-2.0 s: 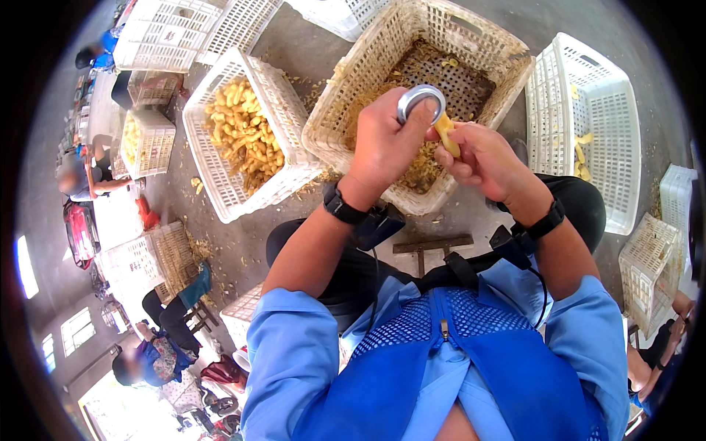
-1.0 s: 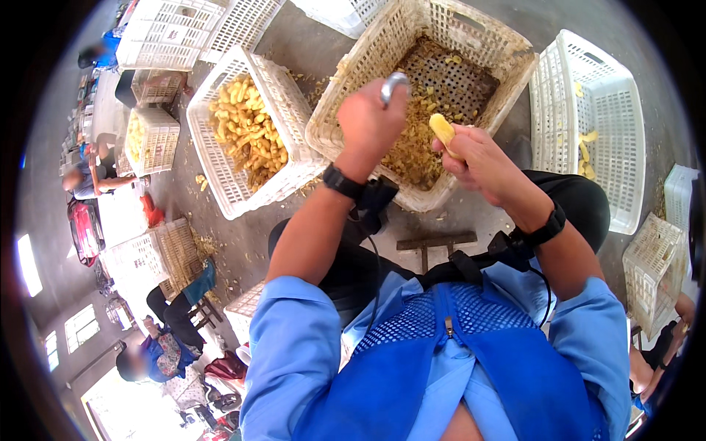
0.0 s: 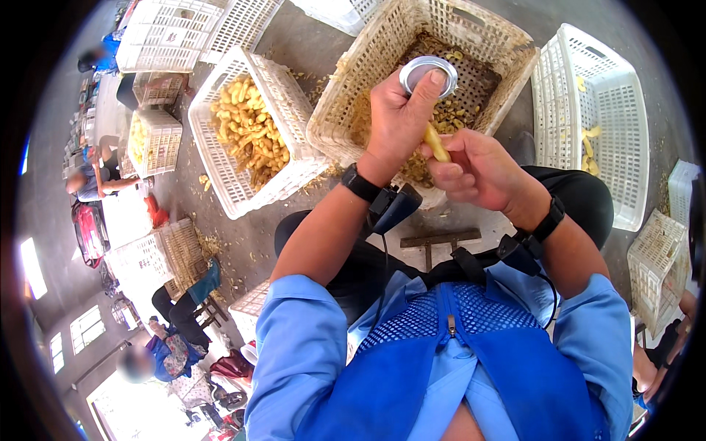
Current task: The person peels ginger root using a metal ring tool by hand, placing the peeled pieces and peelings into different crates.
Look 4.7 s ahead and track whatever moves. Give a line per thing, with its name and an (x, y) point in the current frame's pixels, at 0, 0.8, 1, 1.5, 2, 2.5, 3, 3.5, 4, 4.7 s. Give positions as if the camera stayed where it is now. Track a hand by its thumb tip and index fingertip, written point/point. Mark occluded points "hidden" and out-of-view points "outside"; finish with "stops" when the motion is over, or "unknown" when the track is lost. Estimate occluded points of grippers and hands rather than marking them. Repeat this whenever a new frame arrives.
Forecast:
round metal ring peeler: (428, 77) (371, 75) (429, 100) (404, 87) (427, 82) (407, 87) (387, 76) (439, 86) (392, 79) (389, 79)
slender ginger piece: (435, 142) (439, 125) (447, 131) (442, 122) (432, 131) (445, 123) (437, 121) (441, 142) (448, 127) (437, 122)
left hand: (437, 76)/(440, 80) (388, 75)/(387, 74) (428, 96)/(425, 92) (418, 91)/(413, 88) (438, 81)/(438, 81) (417, 89)/(414, 88) (403, 74)/(401, 76) (445, 84)/(445, 87) (410, 80)/(407, 76) (402, 80)/(399, 84)
right hand: (444, 141)/(433, 154) (448, 133)/(445, 141) (451, 137)/(451, 147) (448, 136)/(451, 145) (443, 136)/(422, 146) (450, 131)/(448, 147) (447, 136)/(447, 142) (444, 141)/(433, 144) (455, 127)/(447, 138) (446, 134)/(438, 143)

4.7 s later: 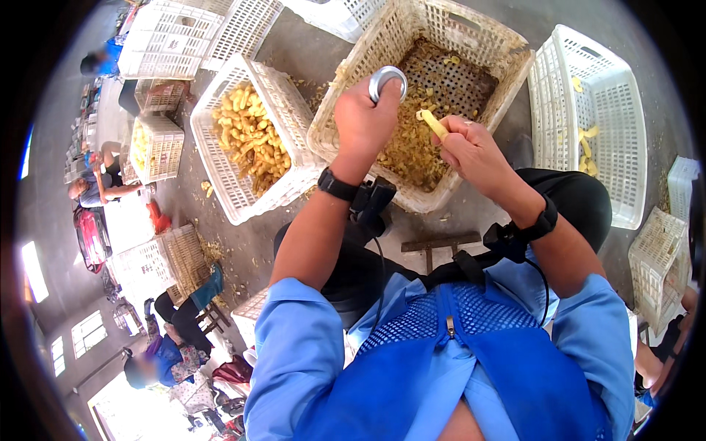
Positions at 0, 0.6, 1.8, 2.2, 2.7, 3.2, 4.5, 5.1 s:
round metal ring peeler: (387, 85) (406, 83) (386, 100) (404, 105) (401, 104) (417, 103) (412, 110) (212, 108)
slender ginger piece: (435, 126) (429, 128) (438, 128) (439, 127) (444, 123) (445, 126) (559, 86) hidden
left hand: (399, 86)/(396, 89) (415, 86)/(406, 84) (395, 93)/(404, 96) (414, 100)/(420, 100) (410, 97)/(418, 98) (429, 101)/(426, 100) (420, 111)/(414, 111) (210, 100)/(224, 86)
right hand: (444, 137)/(436, 146) (434, 129)/(429, 136) (445, 119)/(443, 139) (446, 116)/(440, 135) (449, 113)/(444, 133) (451, 115)/(444, 134) (565, 88)/(554, 87) (620, 88)/(608, 74)

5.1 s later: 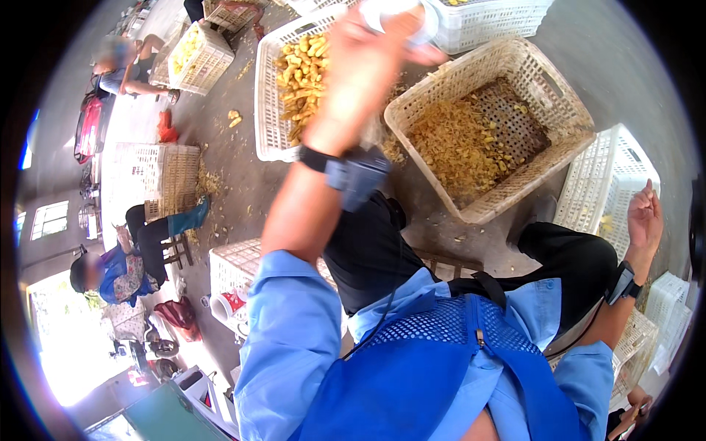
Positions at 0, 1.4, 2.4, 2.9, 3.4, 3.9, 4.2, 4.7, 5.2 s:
round metal ring peeler: (397, 18) (327, 102) (448, 91) (501, 91) (517, 104) (540, 136) (543, 146) (508, 114) (497, 102)
thick knobby ginger piece: hidden hidden (472, 135) (512, 137) (501, 146) (511, 162) (513, 168) (505, 162) (502, 162)
left hand: (409, 10)/(419, 11) (331, 102)/(324, 107) (457, 93)/(462, 96) (512, 90)/(522, 99) (528, 104)/(527, 107) (551, 142)/(546, 134) (550, 153)/(549, 144) (519, 119)/(515, 119) (512, 112)/(506, 111)
right hand: (650, 193)/(646, 179) (568, 148)/(560, 142) (493, 150)/(488, 120) (535, 142)/(517, 130) (526, 148)/(521, 146) (520, 161)/(518, 152) (521, 166)/(519, 154) (517, 167)/(516, 166) (516, 167)/(514, 163)

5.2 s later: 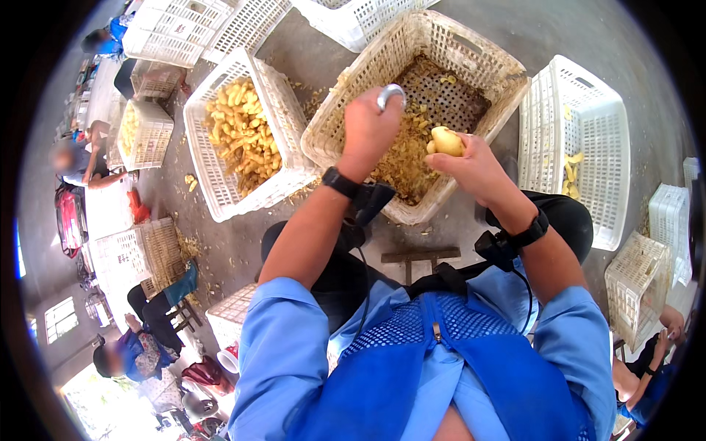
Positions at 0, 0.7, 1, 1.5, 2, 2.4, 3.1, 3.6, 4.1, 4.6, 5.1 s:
round metal ring peeler: (392, 99) (376, 95) (357, 83) (284, 111) (279, 120) (291, 127) (332, 108) (390, 107) (413, 115) (421, 119) (376, 102)
thick knobby ginger piece: (446, 142) (401, 92) (402, 95) (405, 101) (405, 101) (406, 107) (380, 121) (424, 123) (434, 133) (444, 142) (443, 145)
left hand: (411, 102)/(406, 103) (391, 91)/(391, 91) (363, 75)/(367, 77) (280, 99)/(299, 100) (274, 110)/(294, 124) (290, 113)/(308, 132) (335, 101)/(345, 101) (399, 104)/(402, 105) (417, 111)/(415, 111) (410, 110)/(411, 107) (390, 99)/(392, 99)
right hand: (432, 159)/(432, 154) (440, 146)/(447, 151) (442, 148)/(445, 151) (418, 99)/(422, 104) (405, 117)/(400, 101) (407, 114)/(400, 98) (380, 134)/(379, 128) (431, 122)/(415, 123) (436, 130)/(426, 132) (453, 138)/(444, 146) (458, 148)/(448, 151)

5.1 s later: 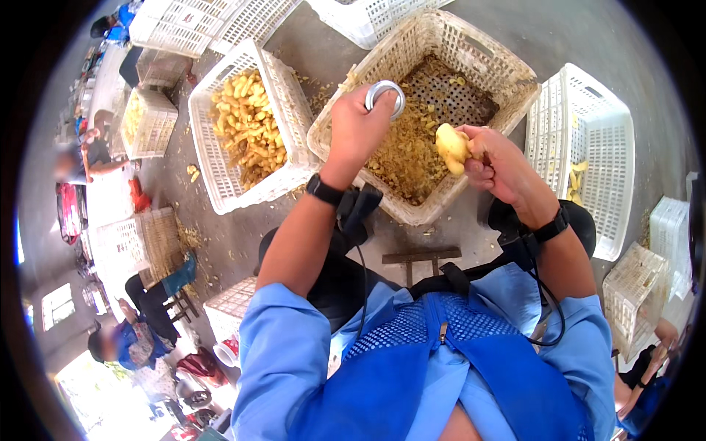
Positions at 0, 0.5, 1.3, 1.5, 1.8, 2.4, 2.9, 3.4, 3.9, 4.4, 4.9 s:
round metal ring peeler: (385, 100) (418, 118) (457, 126) (440, 114) (442, 140) (398, 97) (421, 113) (434, 127) (440, 131) (452, 126) (439, 129)
thick knobby ginger piece: (451, 148) (450, 141) (451, 167) (446, 159) (459, 159) (454, 142) (450, 138) (453, 145) (455, 145) (459, 139) (456, 149)
left hand: (400, 99)/(402, 99) (421, 111)/(421, 113) (463, 126)/(451, 128) (449, 114)/(439, 121) (448, 135)/(443, 134) (414, 100)/(410, 103) (428, 112)/(420, 114) (445, 126)/(440, 123) (449, 135)/(446, 127) (442, 125)/(436, 125) (443, 127)/(441, 123)
right hand: (466, 152)/(456, 154) (469, 139)/(451, 146) (427, 186)/(422, 177) (428, 183)/(422, 173) (432, 170)/(433, 160) (440, 164)/(439, 154) (440, 160)/(440, 152) (439, 163)/(432, 151) (441, 161)/(435, 149) (444, 159)/(439, 150) (448, 162)/(448, 147)

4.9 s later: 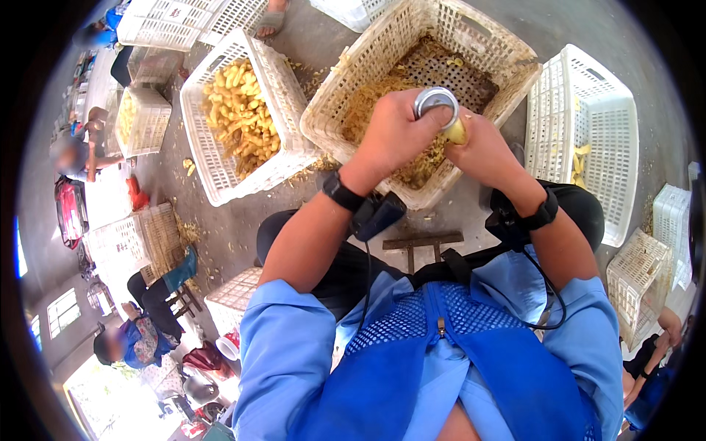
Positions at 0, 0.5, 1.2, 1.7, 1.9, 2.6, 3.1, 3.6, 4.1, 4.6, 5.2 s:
round metal ring peeler: (436, 108) (395, 80) (406, 81) (424, 82) (433, 88) (439, 88) (448, 98) (446, 99) (423, 99) (423, 103) (431, 103)
thick knobby ginger piece: (455, 130) (458, 122) (450, 123) (438, 127) (443, 131) (450, 129) (446, 143) (444, 147) (445, 129) stops
left hand: (441, 106)/(438, 103) (410, 87)/(411, 88) (419, 83)/(421, 84) (433, 82)/(434, 89) (443, 86)/(443, 90) (450, 90)/(447, 90) (457, 102)/(450, 93) (458, 104)/(451, 96) (436, 98)/(433, 97) (434, 104)/(434, 106) (442, 105)/(438, 103)
right hand: (447, 144)/(446, 127) (447, 143)/(444, 133) (442, 145)/(433, 140) (424, 146)/(432, 124) (421, 149)/(435, 124) (434, 148)/(438, 144) (443, 145)/(435, 154) (448, 144)/(426, 155) (446, 132)/(428, 135) (442, 129)/(433, 134) (450, 126)/(437, 131)

